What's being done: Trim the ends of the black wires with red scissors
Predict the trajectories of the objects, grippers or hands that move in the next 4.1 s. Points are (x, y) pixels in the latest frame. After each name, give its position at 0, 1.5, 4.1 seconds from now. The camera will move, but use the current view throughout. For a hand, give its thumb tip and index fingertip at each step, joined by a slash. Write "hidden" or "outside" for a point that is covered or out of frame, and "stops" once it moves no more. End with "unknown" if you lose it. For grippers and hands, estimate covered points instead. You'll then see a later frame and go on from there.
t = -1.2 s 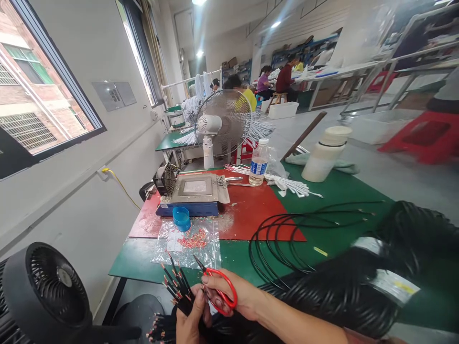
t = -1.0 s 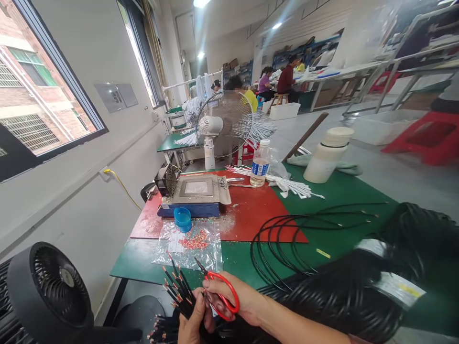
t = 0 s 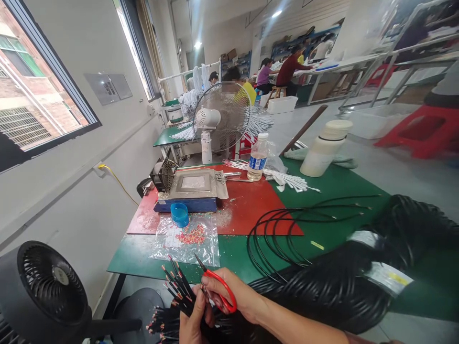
red-handled scissors: (216, 286) (217, 288) (185, 207)
right hand: (204, 276)/(212, 297) (201, 285)/(210, 301) (182, 205)/(188, 211)

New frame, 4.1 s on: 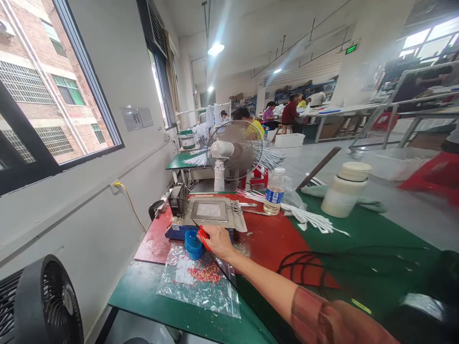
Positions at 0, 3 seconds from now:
red-handled scissors: (203, 235) (210, 204)
single black wire: (228, 278) (237, 240)
right hand: (199, 233)/(205, 240) (209, 203)/(212, 207)

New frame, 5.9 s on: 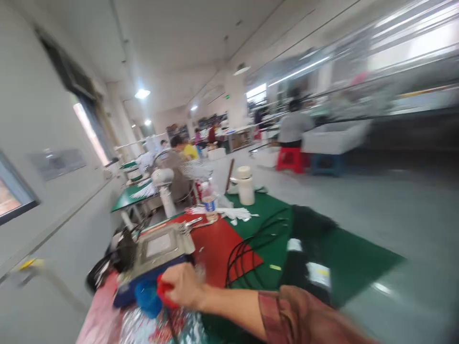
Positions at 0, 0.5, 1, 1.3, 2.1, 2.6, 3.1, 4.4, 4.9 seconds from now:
red-handled scissors: (166, 290) (186, 343) outside outside outside outside outside outside outside
single black wire: (173, 328) (192, 343) outside outside outside outside outside outside outside

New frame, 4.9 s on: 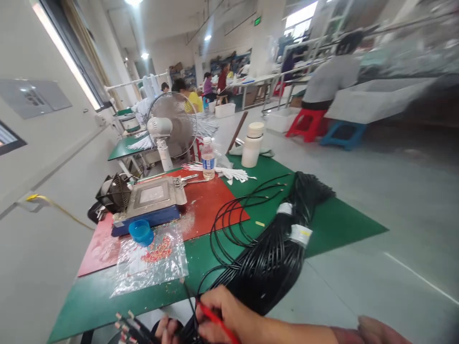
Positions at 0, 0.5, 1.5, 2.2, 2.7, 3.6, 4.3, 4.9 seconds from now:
red-handled scissors: (212, 317) (283, 209) (197, 307) (189, 278) (177, 288) (188, 301) stops
bundle of black wires: (147, 343) (147, 340) (149, 319) (151, 295) (147, 318) (151, 323) (155, 322) (154, 320)
single black wire: (205, 275) (243, 206) hidden hidden hidden hidden hidden hidden
right hand: (202, 334)/(207, 328) (266, 203)/(275, 209) (183, 315)/(202, 309) (177, 285)/(194, 287) (160, 294)/(176, 305) (167, 300)/(182, 314) unknown

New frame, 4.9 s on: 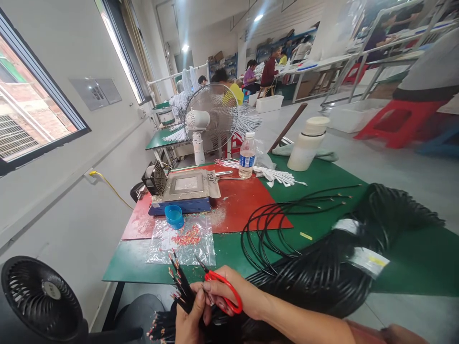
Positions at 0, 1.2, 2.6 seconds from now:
left hand: (202, 290)/(209, 300) (204, 290)/(208, 289) (202, 291)/(208, 291)
right hand: (204, 284)/(213, 304) (204, 273)/(216, 301) (204, 278)/(211, 303)

